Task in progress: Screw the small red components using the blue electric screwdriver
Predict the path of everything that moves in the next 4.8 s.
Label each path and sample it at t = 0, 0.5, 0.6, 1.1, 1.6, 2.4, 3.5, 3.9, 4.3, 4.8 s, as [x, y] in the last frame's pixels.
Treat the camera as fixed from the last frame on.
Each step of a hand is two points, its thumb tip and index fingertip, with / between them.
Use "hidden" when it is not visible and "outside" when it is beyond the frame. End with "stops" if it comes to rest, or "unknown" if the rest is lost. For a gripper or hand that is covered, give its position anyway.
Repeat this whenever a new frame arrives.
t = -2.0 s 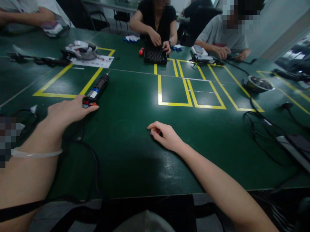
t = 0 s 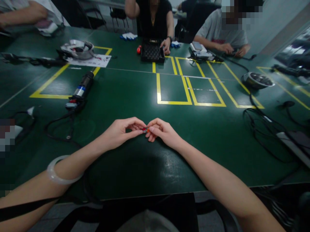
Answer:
blue and black electric screwdriver: [82, 89] [82, 89] [82, 89] [82, 89] [81, 89] [137, 109] [149, 116] [149, 115] [119, 97] [73, 87]
small red component: [146, 129] [145, 130] [146, 131] [147, 130] [148, 129] [146, 131] [143, 133] [141, 131] [112, 111] [70, 101]
left hand: [144, 131]/[146, 128] [144, 135]/[145, 129] [144, 134]/[144, 130] [103, 105]/[92, 93] [88, 104]/[72, 100] [135, 128]/[130, 115] [146, 137]/[143, 122] [144, 132]/[139, 121] [120, 111]/[108, 105] [81, 99]/[60, 95]
right hand: [148, 128]/[148, 128] [146, 135]/[148, 128] [146, 137]/[148, 129] [148, 135]/[150, 129] [149, 133]/[148, 128] [147, 134]/[147, 130] [146, 136]/[143, 137] [149, 134]/[145, 132] [151, 132]/[148, 132] [151, 133]/[148, 135]

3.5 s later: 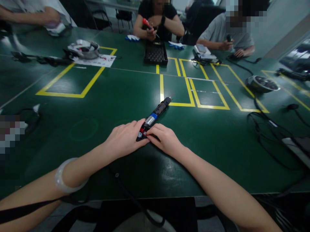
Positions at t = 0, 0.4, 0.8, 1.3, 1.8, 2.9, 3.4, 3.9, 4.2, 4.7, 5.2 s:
blue and black electric screwdriver: [154, 117] [153, 116] [124, 97] [78, 86] [79, 85] [78, 84] [78, 84] [78, 84] [78, 84] [77, 86] [94, 90]
small red component: [146, 134] [144, 132] [115, 111] [75, 99] [78, 99] [147, 133] stops
left hand: [148, 138]/[146, 123] [147, 133]/[141, 122] [124, 111]/[111, 105] [85, 98]/[64, 94] [85, 102]/[73, 98] [147, 137]/[148, 133] [146, 136]/[148, 135] [146, 136]/[147, 134] [144, 133]/[145, 131] [89, 103]/[64, 97] [99, 106]/[85, 100]
right hand: [148, 136]/[146, 138] [152, 134]/[147, 132] [154, 133]/[150, 133] [153, 134]/[151, 136] [154, 134]/[150, 136] [147, 139]/[150, 133] [148, 134]/[150, 132] [147, 139]/[150, 131] stops

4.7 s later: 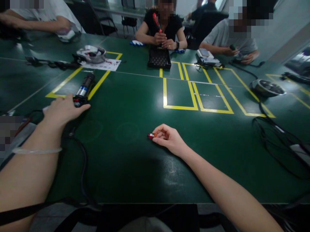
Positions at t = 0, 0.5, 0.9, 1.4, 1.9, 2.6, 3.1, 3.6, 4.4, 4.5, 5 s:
blue and black electric screwdriver: [84, 89] [100, 93] [139, 107] [159, 121] [159, 120] [160, 120] [144, 108] [97, 91] [86, 89] stops
small red component: [152, 135] [151, 135] [152, 134] [152, 137] [149, 135] [149, 135] [134, 121] [93, 103] [84, 99] [87, 94] [150, 131]
left hand: [94, 105]/[71, 99] [103, 108]/[90, 103] [136, 124]/[131, 111] [149, 139]/[150, 121] [150, 141]/[150, 121] [150, 137]/[148, 124] [138, 123]/[131, 110] [102, 102]/[86, 99] [90, 101]/[80, 99] [92, 98]/[86, 95] [148, 133]/[148, 129]
right hand: [152, 141]/[154, 134] [151, 141]/[154, 135] [153, 138]/[155, 133] [152, 140]/[152, 140] [152, 138]/[150, 140] [157, 134]/[153, 133] [158, 135]/[154, 137] [158, 135]/[154, 138] [157, 136]/[154, 138] [157, 136]/[154, 138] [152, 137]/[153, 134]

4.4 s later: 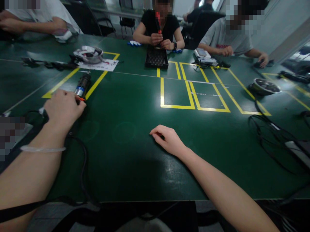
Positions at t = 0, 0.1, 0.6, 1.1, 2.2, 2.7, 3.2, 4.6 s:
blue and black electric screwdriver: [81, 88] [79, 88] [79, 88] [79, 88] [79, 89] [89, 92] [138, 108] [150, 116]
small red component: [80, 99] [84, 94] [146, 130] [147, 135] [148, 133] [149, 131] [148, 131] [145, 132]
left hand: [86, 101]/[77, 99] [89, 98]/[83, 95] [144, 131]/[145, 128] [147, 136]/[147, 134] [91, 106]/[68, 102] [98, 108]/[84, 106] [137, 126]/[133, 114] [147, 134]/[143, 122]
right hand: [154, 135]/[151, 137] [154, 135]/[150, 137] [148, 136]/[149, 133] [148, 136]/[150, 134] [148, 137]/[149, 131] [149, 135]/[151, 130] [150, 135]/[152, 133] [150, 134]/[146, 134]

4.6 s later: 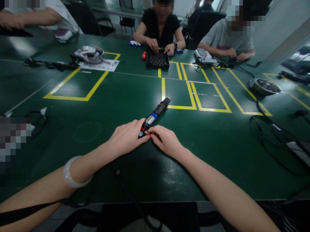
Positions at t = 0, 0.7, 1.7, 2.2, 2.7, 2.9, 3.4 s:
blue and black electric screwdriver: [154, 117] [131, 104] [82, 89] stops
small red component: [147, 133] [125, 117] [79, 99] [146, 129] [151, 136] stops
left hand: [150, 134]/[145, 123] [129, 118]/[121, 109] [86, 100]/[77, 99] [147, 133]/[147, 127] [152, 141]/[151, 134] [151, 139]/[150, 136] [149, 130]/[151, 132]
right hand: [152, 135]/[148, 135] [157, 135]/[154, 136] [156, 136]/[154, 137] [154, 131]/[154, 131] [152, 136]/[154, 134] stops

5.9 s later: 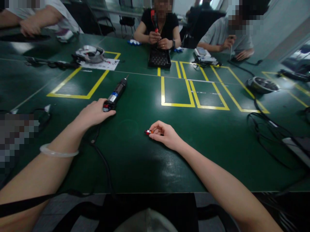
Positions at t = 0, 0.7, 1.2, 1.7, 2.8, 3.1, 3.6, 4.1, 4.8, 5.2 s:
blue and black electric screwdriver: [114, 95] [151, 113] [153, 114] [153, 114] [155, 114] [154, 113] [131, 98] [114, 94] [83, 85] [83, 85]
small red component: [148, 132] [151, 129] [150, 131] [148, 130] [149, 129] [148, 130] [125, 113] [114, 106] [96, 94] [148, 127]
left hand: [115, 110]/[106, 101] [147, 131]/[145, 118] [148, 134]/[148, 120] [149, 134]/[148, 120] [151, 132]/[148, 119] [149, 132]/[147, 119] [129, 114]/[122, 105] unknown
right hand: [149, 137]/[151, 132] [150, 133]/[153, 130] [150, 134]/[150, 134] [151, 132]/[150, 134] [155, 129]/[154, 128] [157, 127]/[156, 125] [157, 128]/[155, 127] [156, 129]/[153, 128] [156, 129]/[154, 128] [151, 129]/[152, 128]

